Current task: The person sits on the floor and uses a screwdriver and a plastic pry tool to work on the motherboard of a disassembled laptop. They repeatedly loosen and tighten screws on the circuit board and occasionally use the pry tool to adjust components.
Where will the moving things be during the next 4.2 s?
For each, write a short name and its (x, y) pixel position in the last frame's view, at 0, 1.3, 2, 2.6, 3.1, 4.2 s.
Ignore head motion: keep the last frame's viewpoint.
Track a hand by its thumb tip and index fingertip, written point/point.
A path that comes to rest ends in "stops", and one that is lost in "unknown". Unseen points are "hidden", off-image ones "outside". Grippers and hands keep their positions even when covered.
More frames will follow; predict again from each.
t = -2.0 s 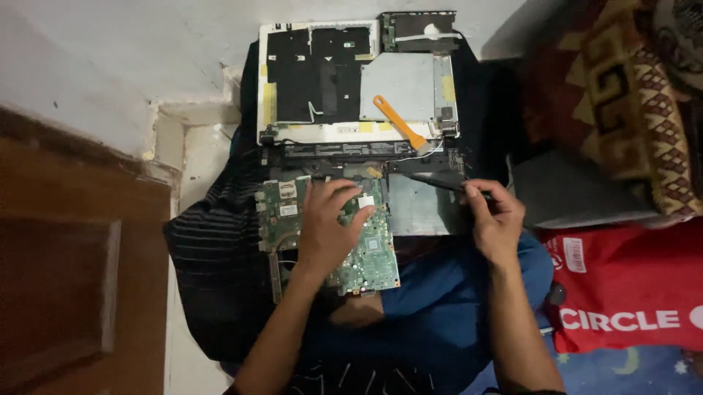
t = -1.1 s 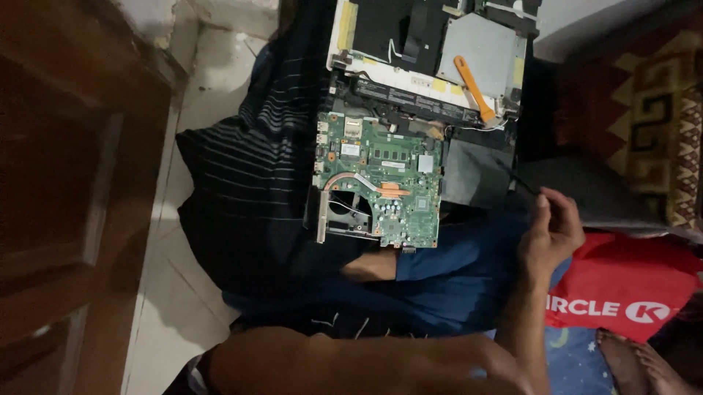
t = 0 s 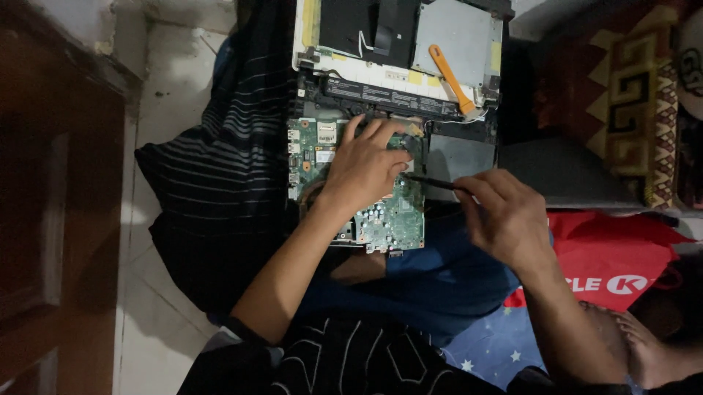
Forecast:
black screwdriver: (444, 184) (447, 181) (439, 175) (424, 182) (433, 172) (436, 177)
green laptop motherboard: (358, 184) (358, 184) (358, 184) (358, 184) (358, 184) (371, 191)
left hand: (406, 165)/(405, 164) (403, 164)/(404, 162) (409, 167)/(406, 163) (408, 168)/(403, 167) (408, 167)/(403, 167) (415, 182)/(431, 168)
right hand: (454, 192)/(453, 187) (448, 185)/(468, 196) (445, 185)/(461, 184) (430, 205)/(438, 198) (441, 185)/(453, 180) (436, 193)/(438, 177)

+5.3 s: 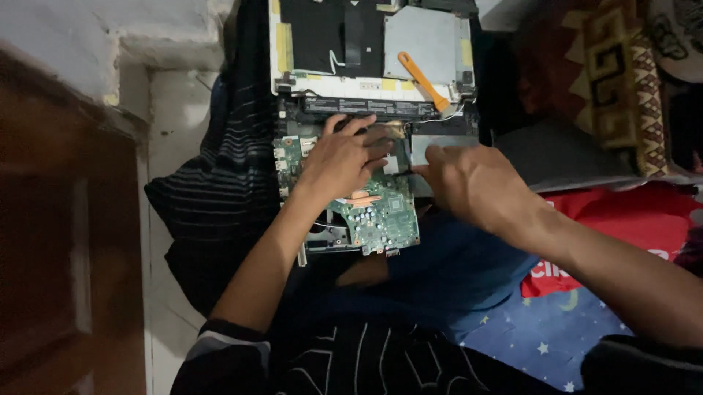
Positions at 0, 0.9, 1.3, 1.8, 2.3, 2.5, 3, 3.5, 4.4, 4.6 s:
left hand: (387, 162)/(383, 160) (385, 167)/(376, 172) (382, 168)/(377, 171) (385, 169)/(374, 176) (386, 165)/(386, 162) stops
right hand: (421, 174)/(437, 168) (426, 171)/(425, 172) (431, 187)/(425, 178) (428, 183)/(421, 166) (440, 168)/(432, 150) (428, 176)/(417, 145) (430, 174)/(419, 159) (423, 184)/(415, 164) (421, 176)/(417, 160) (427, 168)/(428, 159)

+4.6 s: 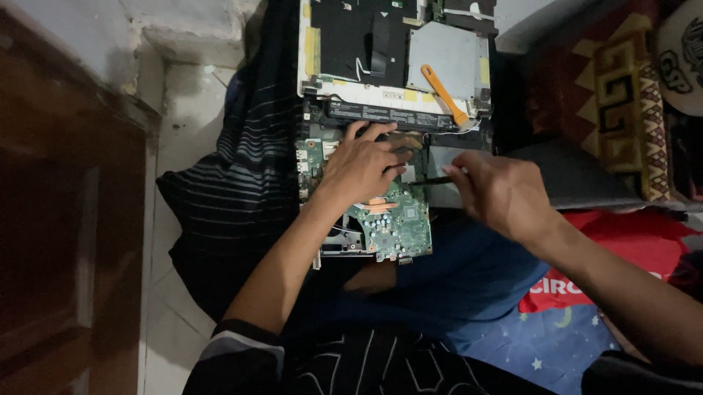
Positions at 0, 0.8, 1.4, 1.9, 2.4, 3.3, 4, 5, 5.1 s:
black screwdriver: (445, 180) (446, 183) (447, 183) (446, 183) (447, 182) (448, 181) (446, 177) (477, 170) (475, 172)
left hand: (402, 168)/(399, 167) (400, 167)/(403, 165) (400, 168)/(397, 167) (398, 168)/(394, 167) (399, 167)/(398, 166) (400, 168)/(400, 163) (399, 167)/(396, 168) (437, 170)/(438, 155) (442, 167)/(437, 156)
right hand: (447, 175)/(448, 167) (450, 181)/(443, 170) (451, 180)/(444, 169) (451, 179)/(447, 172) (450, 180)/(446, 173) (447, 186)/(438, 164) (450, 183)/(444, 172) (506, 176)/(500, 173) (502, 178)/(497, 176)

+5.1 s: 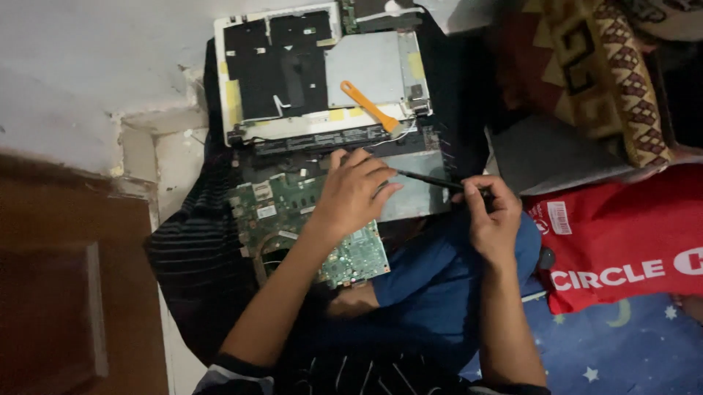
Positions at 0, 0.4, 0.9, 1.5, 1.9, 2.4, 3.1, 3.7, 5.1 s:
black screwdriver: (440, 182) (437, 187) (442, 177) (429, 178) (431, 175) (433, 174) (432, 174) (427, 176) hidden
orange plastic brush tool: (370, 108) (370, 108) (370, 108) (370, 108) (370, 108) (370, 108) (370, 108) (370, 108) (400, 200)
small square silver plate: (351, 200) (351, 200) (351, 200) (351, 200) (351, 200) (353, 186) hidden hidden (327, 222)
left hand: (397, 186)/(393, 176) (397, 179)/(392, 180) (373, 187)/(370, 177) (343, 218)/(320, 184) (361, 198)/(350, 180) (366, 193)/(355, 184) (362, 190)/(354, 187) (302, 186)/(315, 182) (321, 222)/(333, 202)
right hand: (470, 183)/(465, 182) (466, 186)/(460, 187) (465, 183)/(467, 179) (435, 188)/(446, 185) (437, 187)/(448, 180) (441, 186)/(449, 181) (443, 186)/(450, 182) (425, 151)/(434, 141) (362, 212)/(374, 213)

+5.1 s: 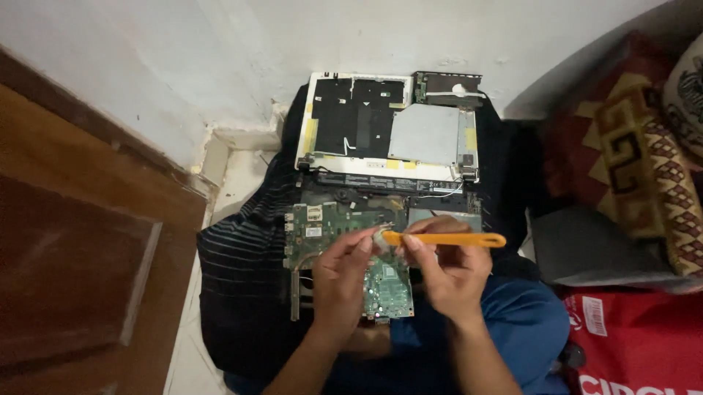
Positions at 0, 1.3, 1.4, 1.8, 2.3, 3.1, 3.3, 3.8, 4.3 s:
orange plastic brush tool: (442, 238) (536, 202) (534, 201) (536, 201) (503, 195) (369, 253) (385, 254) (419, 227) (423, 220)
small square silver plate: (379, 239) hidden hidden hidden hidden hidden hidden hidden (373, 206)
left hand: (368, 242)/(381, 229) (417, 166)/(405, 167) (419, 172)/(403, 167) (415, 172)/(407, 171) (403, 174)/(392, 169) (339, 191)/(364, 187) (330, 191)/(365, 190) (350, 195)/(364, 179) (370, 204)/(378, 189)
right hand: (409, 238)/(419, 242) (507, 184)/(511, 202) (505, 183)/(509, 200) (505, 183)/(508, 199) (473, 182)/(485, 189) (359, 244)/(358, 240) (373, 239)/(368, 239) (392, 218)/(402, 226) (396, 209)/(404, 215)

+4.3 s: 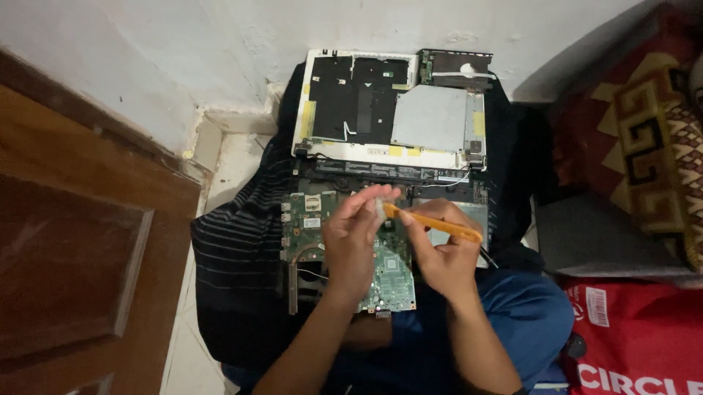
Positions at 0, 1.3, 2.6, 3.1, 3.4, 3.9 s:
orange plastic brush tool: (431, 223) (418, 145) stops
small square silver plate: (377, 208) hidden (399, 225) (401, 221) (416, 212) (401, 218)
left hand: (372, 203)/(381, 187) (303, 235)/(303, 225) (396, 219)/(399, 214) (395, 219)/(400, 213) (387, 222)/(390, 204) (391, 226)/(392, 211)
right hand: (401, 211)/(410, 218) (436, 146)/(431, 144) (402, 241)/(398, 211) (404, 231)/(403, 211) (423, 225)/(422, 205) (409, 230)/(407, 212)

